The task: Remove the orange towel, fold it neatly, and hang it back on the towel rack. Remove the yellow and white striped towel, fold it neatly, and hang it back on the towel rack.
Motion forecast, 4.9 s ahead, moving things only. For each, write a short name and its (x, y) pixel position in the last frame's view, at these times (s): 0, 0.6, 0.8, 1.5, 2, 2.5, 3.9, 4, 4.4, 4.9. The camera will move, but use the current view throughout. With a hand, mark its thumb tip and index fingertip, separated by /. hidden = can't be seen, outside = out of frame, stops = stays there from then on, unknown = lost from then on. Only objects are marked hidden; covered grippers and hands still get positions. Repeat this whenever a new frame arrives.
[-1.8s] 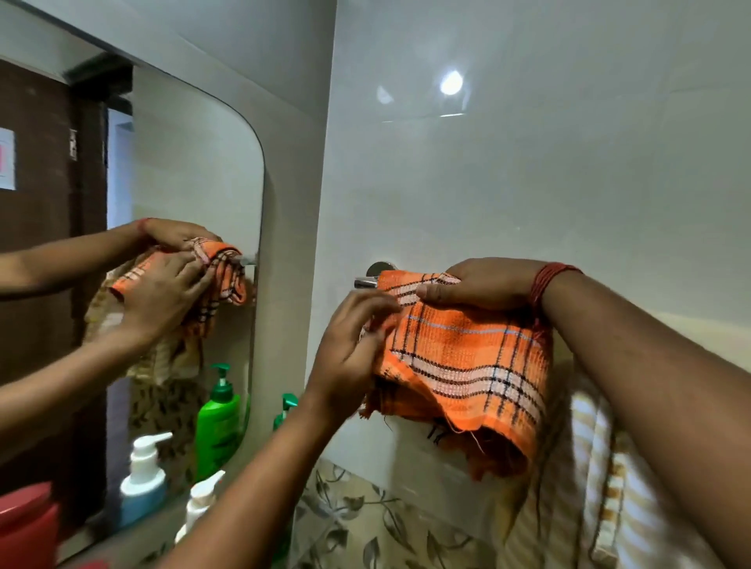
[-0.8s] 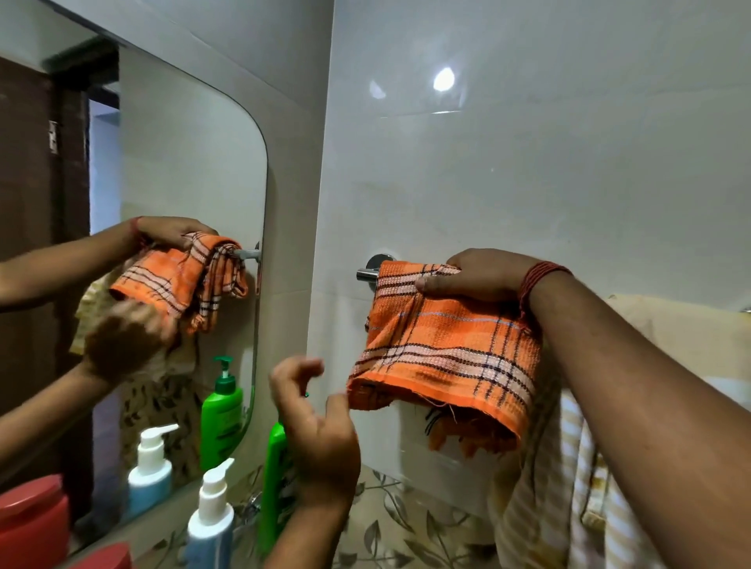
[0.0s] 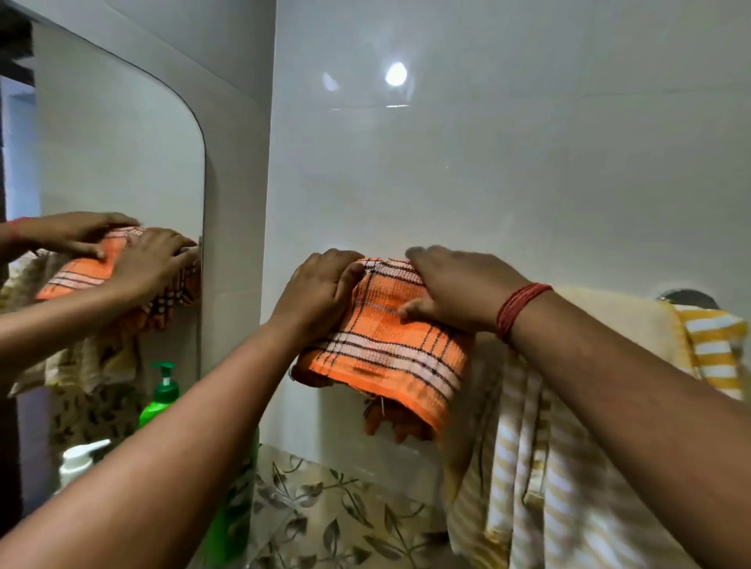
orange plaid towel: (385, 334) (411, 339) (391, 342) stops
yellow and white striped towel: (569, 434) (569, 434) (569, 434) (584, 423) outside outside outside outside outside outside
left hand: (360, 263)/(363, 263) (389, 288)/(387, 248) (536, 377)/(540, 329) (660, 461)/(620, 424) outside outside outside outside unknown
right hand: (396, 309)/(411, 258) (491, 322)/(499, 261) (671, 354)/(689, 327) (656, 534)/(620, 470) outside outside outside outside outside outside

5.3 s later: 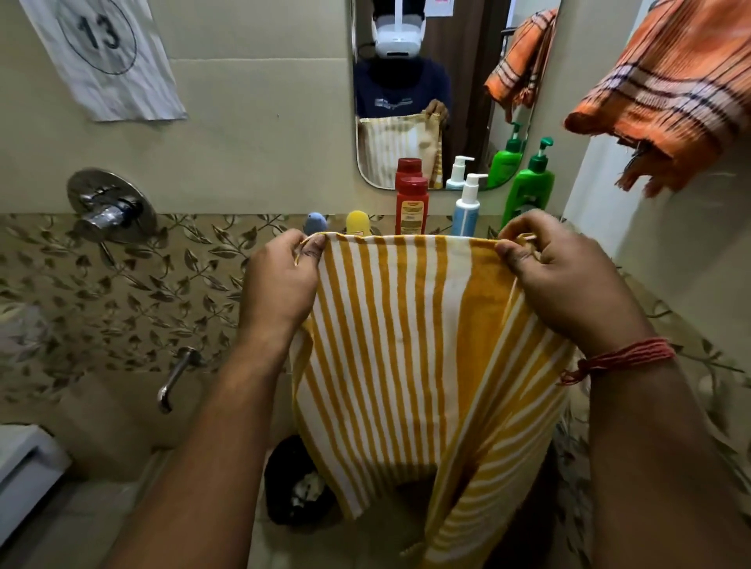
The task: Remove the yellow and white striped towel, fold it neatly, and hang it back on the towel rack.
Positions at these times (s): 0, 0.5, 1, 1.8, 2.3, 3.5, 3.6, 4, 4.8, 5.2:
yellow and white striped towel: (422, 370) (426, 400) (425, 404) (442, 407) (432, 410) (406, 409) (405, 411) (403, 405) (420, 397) (417, 401)
left hand: (319, 234)/(323, 242) (414, 256)/(414, 275) (427, 270)/(433, 278) (424, 275)/(422, 241) (440, 294)/(445, 263) (397, 245)/(404, 263) (398, 238)/(407, 259) (422, 249)/(419, 255) (409, 271)/(412, 261) (401, 267)/(407, 258)
right hand: (497, 235)/(493, 233) (435, 269)/(440, 273) (450, 272)/(456, 291) (471, 261)/(473, 278) (448, 269)/(461, 282) (448, 287)/(431, 282) (432, 312)/(411, 288) (401, 297)/(411, 305) (416, 263)/(422, 271) (413, 273)/(423, 278)

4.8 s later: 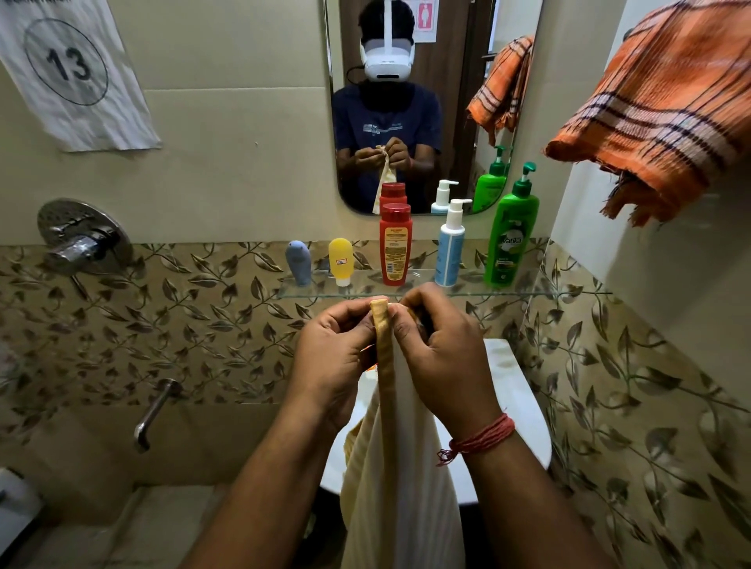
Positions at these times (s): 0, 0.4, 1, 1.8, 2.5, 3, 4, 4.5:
yellow and white striped towel: (399, 458) (395, 461) (390, 452) (341, 424) (307, 444) (310, 449) (335, 440) (348, 442)
left hand: (385, 314)/(389, 300) (376, 310)/(384, 298) (357, 308)/(362, 275) (301, 248)/(303, 209) (268, 238)/(268, 199) (267, 241)/(266, 205) (203, 249)/(188, 217) (153, 296)/(152, 252)
right hand: (392, 305)/(399, 314) (390, 315)/(400, 322) (386, 367)/(386, 380) (360, 369)/(356, 387) (294, 409)/(320, 413) (308, 384)/(302, 375) (384, 393)/(379, 408) (421, 375)/(422, 378)

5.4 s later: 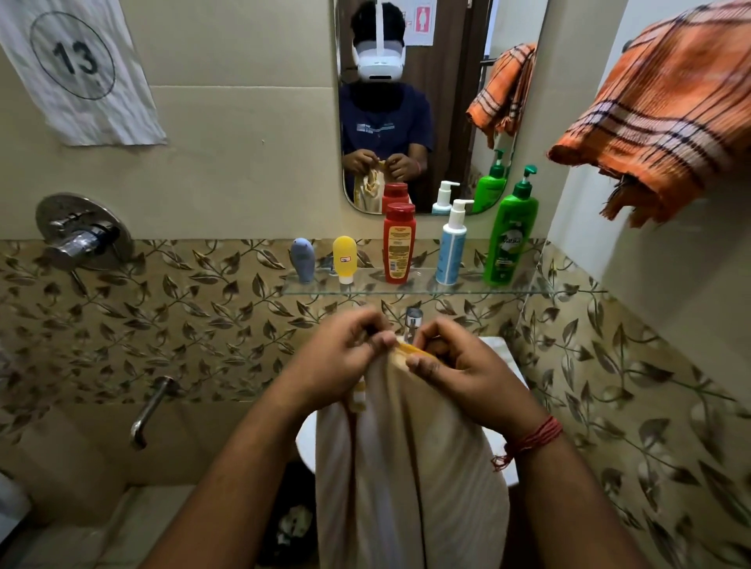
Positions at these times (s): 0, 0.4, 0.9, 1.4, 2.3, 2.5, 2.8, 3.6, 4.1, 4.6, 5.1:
yellow and white striped towel: (411, 463) (387, 418) (385, 445) (425, 454) (409, 476) (422, 507) (451, 544) outside outside (402, 527) (366, 458)
left hand: (392, 336)/(391, 343) (261, 260)/(265, 269) (363, 304)/(362, 270) (414, 333)/(409, 328) (367, 291)/(367, 302) (350, 281)/(386, 307) (421, 329)/(441, 340) (479, 416)/(486, 400) (428, 414)/(444, 406) (268, 365)/(262, 357) (208, 346)/(197, 328)
right hand: (405, 357)/(414, 350) (472, 323)/(482, 330) (429, 327)/(438, 327) (429, 326)/(430, 330) (494, 335)/(490, 325) (416, 394)/(403, 366) (429, 385)/(415, 371) (496, 428)/(514, 423) (456, 452)/(479, 443) (475, 507)/(497, 513) (491, 405)/(507, 404)

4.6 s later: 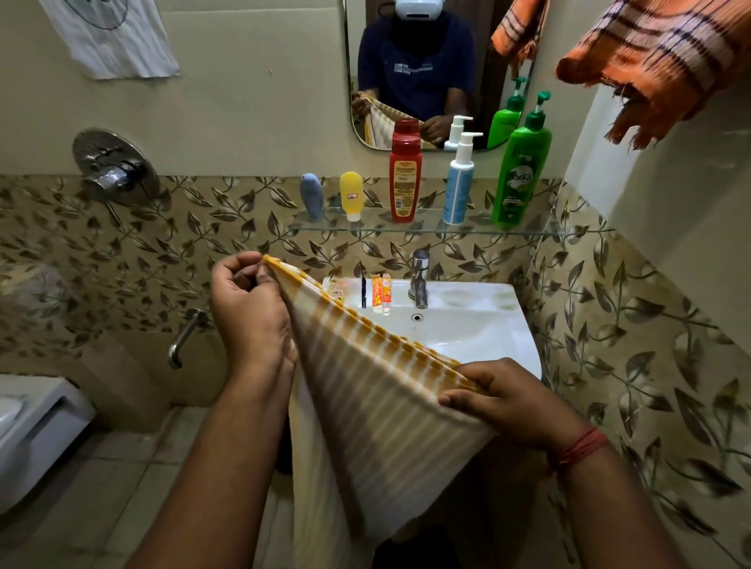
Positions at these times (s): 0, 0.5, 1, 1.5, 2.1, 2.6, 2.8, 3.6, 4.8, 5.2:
yellow and white striped towel: (370, 405) (347, 354) (363, 334) (360, 333) (344, 338) (357, 333) (357, 335) (367, 366) (406, 364) (403, 360)
left hand: (262, 270)/(253, 257) (214, 256)/(202, 237) (231, 226)/(225, 206) (340, 201)/(338, 188) (375, 221)/(368, 196) (330, 210)/(325, 187) (332, 227)/(330, 204) (356, 218)/(385, 217) (374, 323)/(374, 320) (365, 289)/(370, 286)
right hand: (437, 396)/(458, 404) (465, 316)/(482, 319) (494, 241)/(495, 219) (382, 227)/(363, 219) (377, 217)/(385, 215) (375, 289)/(379, 292) (397, 297)/(418, 308) (386, 287)/(408, 290) (436, 278)/(443, 273) (441, 266)/(453, 265)

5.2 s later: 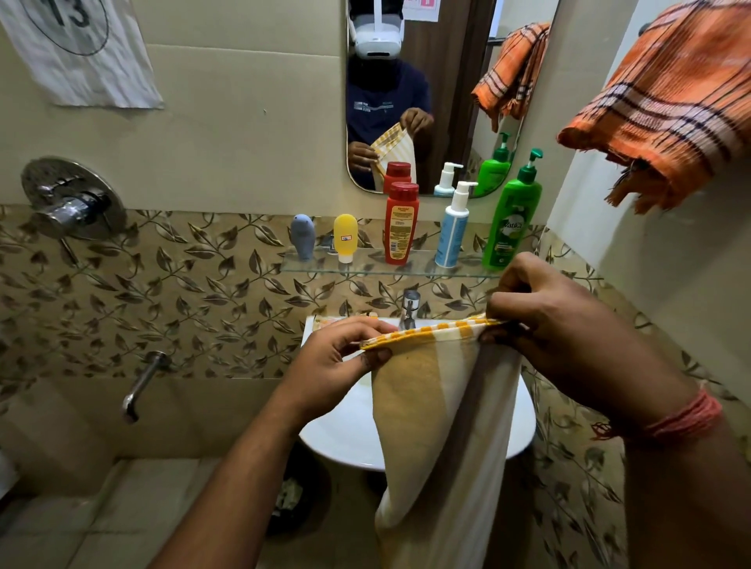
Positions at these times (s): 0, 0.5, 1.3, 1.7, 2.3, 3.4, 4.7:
yellow and white striped towel: (444, 440) (443, 441) (436, 440) (435, 442) (413, 421) (431, 367) (423, 381)
left hand: (387, 352)/(395, 351) (392, 375)/(383, 372) (366, 358)/(371, 350) (392, 366)/(396, 371) (372, 310)/(364, 311) (358, 242)/(358, 204) (346, 249)/(389, 251)
right hand: (486, 339)/(495, 336) (491, 339)/(498, 332) (483, 326)/(487, 320) (475, 324)/(477, 318) (499, 348)/(508, 338) (502, 238)/(501, 196) (462, 364)/(459, 330)

